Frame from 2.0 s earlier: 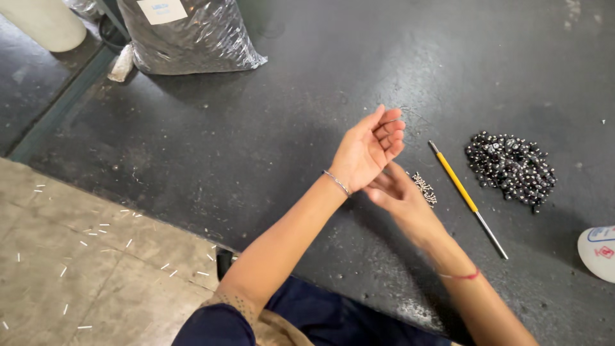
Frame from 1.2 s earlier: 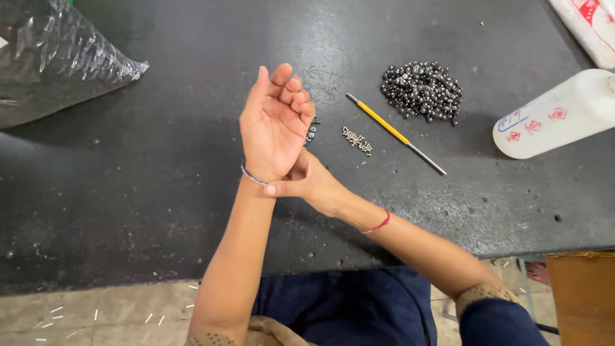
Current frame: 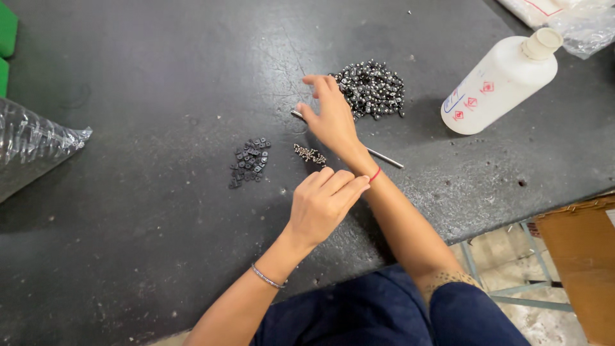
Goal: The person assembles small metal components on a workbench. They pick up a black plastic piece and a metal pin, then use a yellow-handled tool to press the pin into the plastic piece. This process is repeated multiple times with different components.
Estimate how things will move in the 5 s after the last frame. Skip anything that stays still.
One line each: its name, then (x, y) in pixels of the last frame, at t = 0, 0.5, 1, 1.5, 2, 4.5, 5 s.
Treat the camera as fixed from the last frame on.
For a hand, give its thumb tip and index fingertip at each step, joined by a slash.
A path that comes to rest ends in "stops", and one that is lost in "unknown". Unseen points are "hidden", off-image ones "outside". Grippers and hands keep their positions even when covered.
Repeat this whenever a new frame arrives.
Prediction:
left hand: (364, 188)/(366, 179) (360, 183)/(358, 180) (358, 183)/(352, 179) (269, 133)/(261, 127) (236, 123)/(242, 125) (263, 151)/(266, 146) (266, 150)/(267, 145)
right hand: (300, 107)/(306, 79) (291, 107)/(293, 89) (295, 111)/(294, 97) (332, 91)/(331, 82) (343, 139)/(348, 130) unknown

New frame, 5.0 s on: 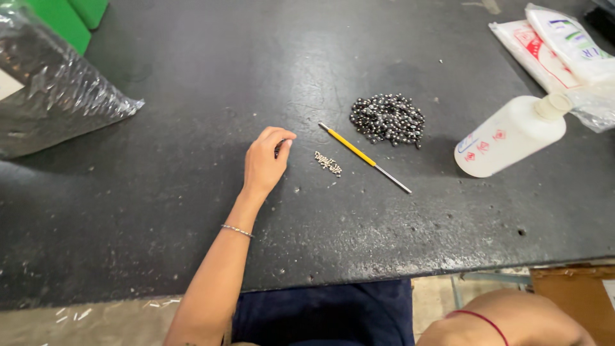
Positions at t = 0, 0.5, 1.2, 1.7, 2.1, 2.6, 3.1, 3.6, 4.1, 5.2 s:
small black plastic piece: hidden hidden hidden hidden hidden hidden hidden hidden (304, 135) (314, 144)
left hand: (289, 141)/(291, 137) (285, 139)/(287, 133) (269, 124)/(271, 117) (258, 121)/(260, 115) (255, 120)/(257, 114) (274, 125)/(273, 121) (282, 135)/(279, 132) (280, 135)/(279, 132) (300, 139)/(301, 136) (312, 148)/(311, 145)

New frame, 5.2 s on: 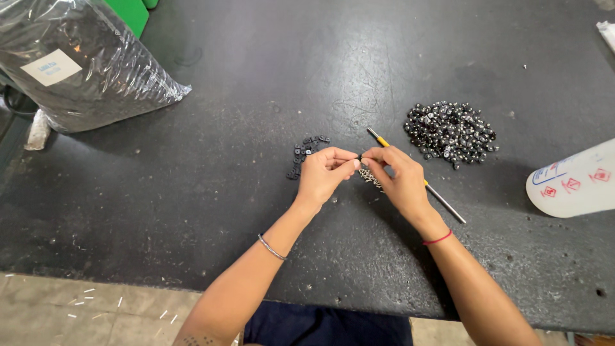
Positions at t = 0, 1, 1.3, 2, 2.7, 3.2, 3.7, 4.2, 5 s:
small black plastic piece: (358, 158) (364, 160) (362, 156) (341, 142) (336, 145) (361, 157) (364, 160) stops
small metal pin: hidden hidden hidden hidden (380, 162) (368, 159) (366, 163) hidden hidden
left hand: (356, 163)/(355, 158) (360, 166)/(360, 160) (356, 160)/(356, 154) (338, 147)/(345, 143) (338, 148)/(339, 147) (357, 161)/(358, 158) (357, 161)/(359, 161) (361, 165)/(361, 164) (365, 171)/(367, 156)
right hand: (366, 162)/(370, 155) (372, 163)/(368, 156) (381, 155)/(376, 146) (381, 177)/(381, 172) (383, 163)/(384, 158) (378, 162)/(375, 156) (372, 164)/(373, 159) stops

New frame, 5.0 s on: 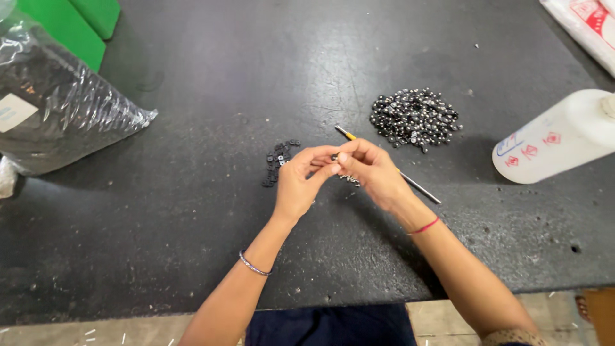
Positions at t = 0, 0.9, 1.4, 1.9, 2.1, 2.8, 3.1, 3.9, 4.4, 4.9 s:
yellow-handled metal tool: (387, 164) (376, 151) (372, 160) (378, 159) (376, 159) (372, 162) (371, 162) stops
small black plastic piece: (335, 157) (301, 141) (303, 143) (306, 145) stops
left hand: (335, 167)/(335, 152) (298, 143)/(305, 135) (301, 146)/(306, 139) (305, 148)/(307, 141) stops
right hand: (345, 156)/(339, 153) (362, 144)/(363, 137) (345, 158)/(345, 148) (347, 158)/(346, 149) (349, 158)/(347, 150) (349, 155)/(350, 156) (348, 160)/(352, 154) (352, 156)/(355, 152) (354, 152)/(353, 151) (350, 157)/(355, 150)

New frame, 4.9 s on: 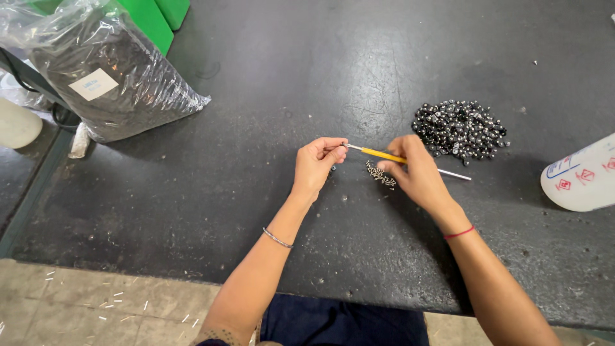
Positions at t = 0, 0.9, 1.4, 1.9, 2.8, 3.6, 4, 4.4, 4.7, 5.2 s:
yellow-handled metal tool: (406, 161) (419, 170) stops
small black plastic piece: (344, 145) (349, 149) (367, 171) hidden hidden hidden hidden hidden hidden hidden
small black plastic piece: hidden hidden hidden hidden hidden (347, 150) (358, 154) (365, 158) stops
left hand: (344, 149)/(345, 141) (346, 152)/(345, 145) (364, 165)/(360, 152) (315, 134)/(317, 128) (329, 161)/(324, 151) (342, 149)/(346, 144) (353, 158)/(356, 151) (360, 162)/(361, 156) stops
right hand: (387, 159)/(393, 153) (397, 154)/(404, 147) (375, 169)/(371, 164) (431, 132)/(437, 125) (400, 153)/(399, 147) (371, 165)/(367, 159) (373, 162)/(375, 155) stops

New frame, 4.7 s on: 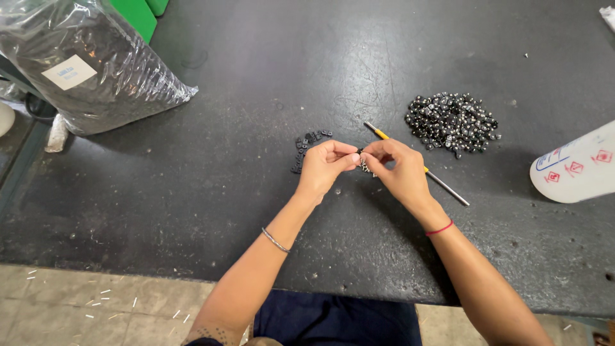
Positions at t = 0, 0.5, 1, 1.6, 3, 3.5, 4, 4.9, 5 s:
left hand: (356, 156)/(355, 150) (357, 157)/(357, 152) (356, 156)/(359, 147) (297, 123)/(295, 118) (347, 151)/(348, 147) (352, 155)/(352, 152) (358, 157)/(358, 152) (350, 146)/(350, 142) (350, 145)/(354, 138)
right hand: (366, 157)/(368, 152) (369, 155)/(370, 149) (376, 151)/(373, 146) (429, 124)/(429, 118) (362, 158)/(362, 153) (362, 156)/(368, 149) (367, 155)/(367, 148) (381, 168)/(376, 161) (381, 169)/(376, 164)

